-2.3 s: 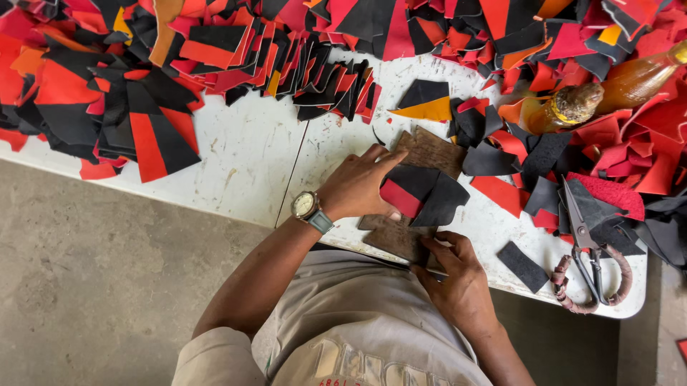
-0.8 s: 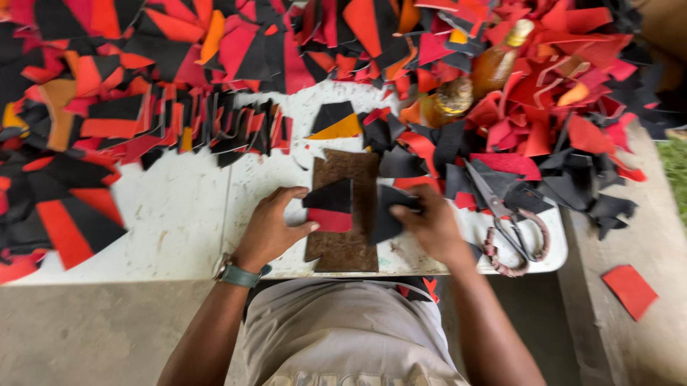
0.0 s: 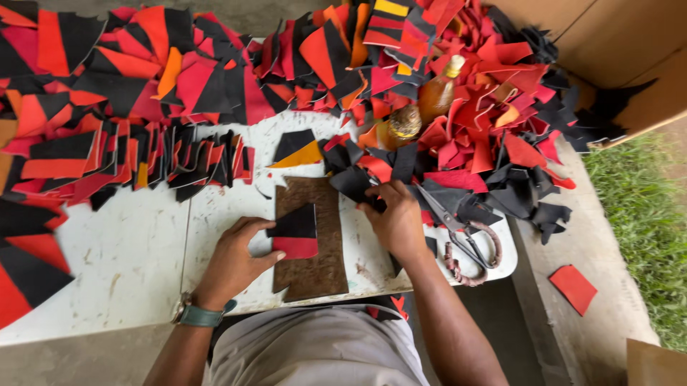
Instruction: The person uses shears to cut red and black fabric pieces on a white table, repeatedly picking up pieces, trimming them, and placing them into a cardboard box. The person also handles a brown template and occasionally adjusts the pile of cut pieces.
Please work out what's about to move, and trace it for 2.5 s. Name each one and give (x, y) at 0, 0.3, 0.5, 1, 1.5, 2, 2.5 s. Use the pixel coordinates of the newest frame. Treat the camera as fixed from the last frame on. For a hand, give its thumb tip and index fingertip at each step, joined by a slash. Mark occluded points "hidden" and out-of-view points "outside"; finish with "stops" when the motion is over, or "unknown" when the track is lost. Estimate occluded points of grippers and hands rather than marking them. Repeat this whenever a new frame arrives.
brown template: (310, 237) (310, 237) (310, 237) (310, 237) (310, 237) (301, 253) (299, 258)
red and black trapezoid patch: (294, 233) (284, 248) stops
black angular scrap: (353, 184) (333, 218) (349, 217) (339, 228) (336, 220) (319, 216) (309, 223)
left hand: (283, 253)/(274, 222) (325, 211)/(314, 186) (337, 201)/(341, 192) (335, 207)/(342, 198) (326, 198)/(331, 186) (292, 207)/(290, 197) (277, 231)/(274, 221)
right hand: (361, 206)/(369, 192) (336, 255)/(346, 241) (357, 261)/(362, 247) (335, 273)/(330, 259) (335, 274)/(332, 256) (341, 256)/(340, 241) (324, 306)/(341, 226)

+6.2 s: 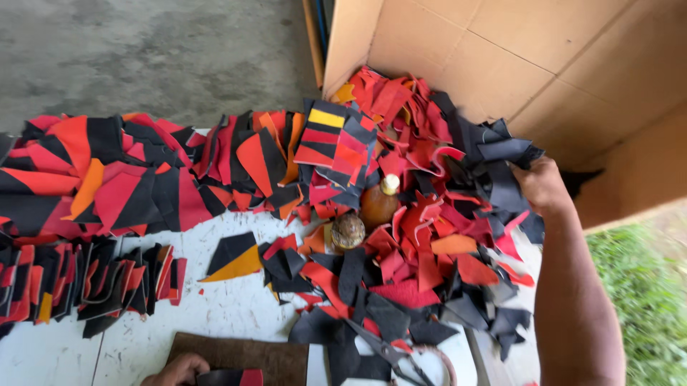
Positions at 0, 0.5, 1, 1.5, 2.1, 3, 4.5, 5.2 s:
red and black trapezoid patch: (233, 379) outside outside outside (234, 384) outside stops
long black scrap: (507, 153) (516, 194) (528, 206) (452, 249) (336, 335) (255, 338) (243, 345) (243, 345)
left hand: outside/(203, 368) (225, 373)/(212, 358) (222, 377)/(208, 359) (218, 384)/(203, 366) (212, 375)/(200, 360) outside outside outside
right hand: (501, 161)/(515, 178) (541, 196)/(534, 180) (570, 198)/(551, 176) (489, 272)/(467, 257) (335, 352)/(336, 329) (270, 335)/(272, 318) (277, 273)/(265, 289) (276, 274)/(262, 291)

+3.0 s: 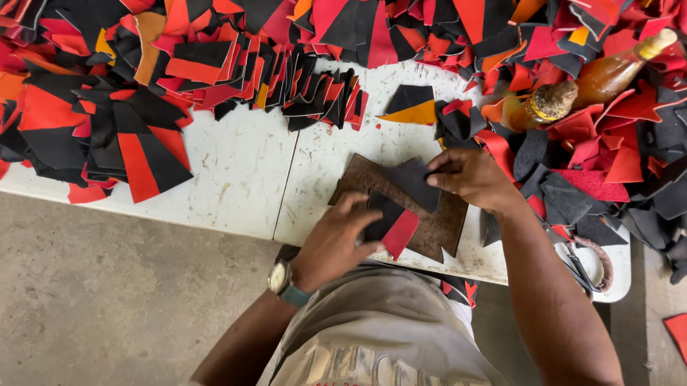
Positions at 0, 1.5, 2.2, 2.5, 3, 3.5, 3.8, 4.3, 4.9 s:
red and black trapezoid patch: (391, 225) (391, 223) (391, 223) (391, 223) (391, 223) (387, 222) (401, 229) (391, 209) (392, 218)
long black scrap: (413, 182) (399, 186) (399, 186) (399, 186) (396, 186) (442, 155) (442, 163) (445, 144) (445, 144)
shears with wrapped handles: (571, 253) (571, 253) (571, 253) (571, 253) (571, 253) (571, 253) (571, 253) (571, 253) (552, 237)
left hand: (381, 245)/(377, 211) (281, 205)/(291, 172) (313, 208)/(315, 179) (361, 236)/(361, 219) (350, 222)/(353, 210) (370, 231)/(379, 220) (397, 225)/(401, 224) (379, 212)/(370, 203) (384, 236)/(359, 217)
right hand: (430, 182)/(430, 172) (454, 127)/(427, 146) (455, 128)/(425, 147) (449, 133)/(425, 148) (395, 184)/(397, 153) (446, 157)/(459, 131) (449, 167)/(458, 150) (456, 232)/(465, 210) (544, 267)/(562, 245)

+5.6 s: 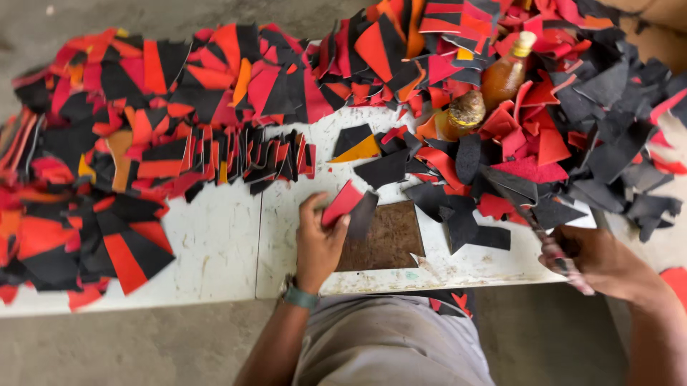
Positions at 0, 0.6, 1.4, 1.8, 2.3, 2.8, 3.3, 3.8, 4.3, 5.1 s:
brown template: (376, 236) (376, 236) (376, 236) (376, 236) (376, 236) (376, 236) (376, 236) (376, 236) (376, 236) (354, 236)
red and black trapezoid patch: (350, 209) (418, 152) (429, 162) (435, 178) (440, 191) (428, 181) (426, 185) (353, 248) (356, 253) (351, 249)
shears with wrapped handles: (547, 241) (468, 225) (458, 226) (460, 230) (464, 227) (454, 243) (450, 243) (504, 231) (446, 236) (446, 236)
left hand: (344, 216)/(332, 200) (429, 166)/(420, 139) (443, 176)/(440, 142) (446, 193)/(446, 159) (450, 209)/(451, 175) (441, 194)/(440, 164) (438, 194)/(435, 167) (345, 232)/(337, 223) (337, 242)/(334, 243) (337, 246)/(318, 229)
right hand: (542, 260)/(549, 255) (453, 241)/(447, 242) (436, 235)/(437, 244) (441, 233)/(442, 244) (449, 230)/(453, 246) (439, 251)/(441, 254) (439, 245)/(439, 258) (518, 243)/(534, 225) (406, 280)/(400, 257) (404, 286)/(388, 263)

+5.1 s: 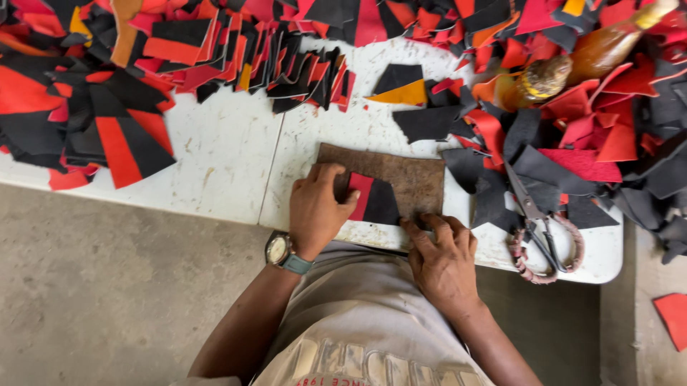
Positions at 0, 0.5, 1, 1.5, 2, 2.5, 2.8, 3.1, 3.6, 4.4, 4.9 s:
brown template: (381, 187) (394, 195) (383, 186) stops
black notched scrap: (492, 202) (495, 198) (519, 161) (473, 143) (387, 163) (386, 164) (386, 164) (386, 164) (381, 159) stops
left hand: (356, 192)/(341, 169) (360, 189)/(353, 154) (358, 190)/(349, 155) (360, 209)/(355, 160) (362, 222)/(363, 193) (353, 204)/(351, 171) (331, 179)/(334, 164) (351, 212)/(351, 190) (354, 220)/(358, 206) (356, 220)/(370, 183) (361, 222)/(361, 169)
right hand: (416, 249)/(407, 223) (488, 214)/(513, 204) (532, 177)/(533, 171) (492, 160)/(490, 150) (407, 167)/(409, 158) (429, 150)/(430, 129) (434, 216)/(443, 189) (420, 210)/(421, 183) (411, 195)/(406, 183) (396, 209)/(401, 185) (400, 205)/(399, 181)

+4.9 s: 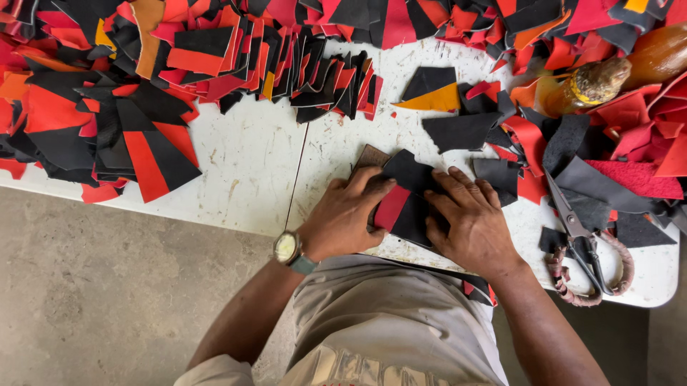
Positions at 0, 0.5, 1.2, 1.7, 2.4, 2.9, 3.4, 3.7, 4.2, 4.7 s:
red and black trapezoid patch: (403, 213) (407, 211) (374, 183) (181, 50) (185, 48) stops
black notched scrap: (409, 172) (421, 164) (353, 148) hidden hidden hidden hidden hidden hidden hidden
pink and black triangular patch: hidden hidden outside outside outside outside outside (397, 64) (379, 191) (381, 176)
left hand: (387, 237)/(389, 182) (400, 201)/(392, 186) (361, 174)/(339, 150) (191, 50)/outside outside outside outside (374, 61)/(373, 52) (359, 188)/(352, 187) (359, 176)/(354, 172)
right hand: (430, 220)/(429, 195) (442, 174)/(433, 150) (390, 180)/(391, 148) (397, 205)/(392, 176) (399, 218)/(399, 190) (406, 235)/(411, 205) (402, 231)/(409, 197) (397, 247)/(405, 199) (402, 277)/(433, 215) (447, 271)/(458, 226)

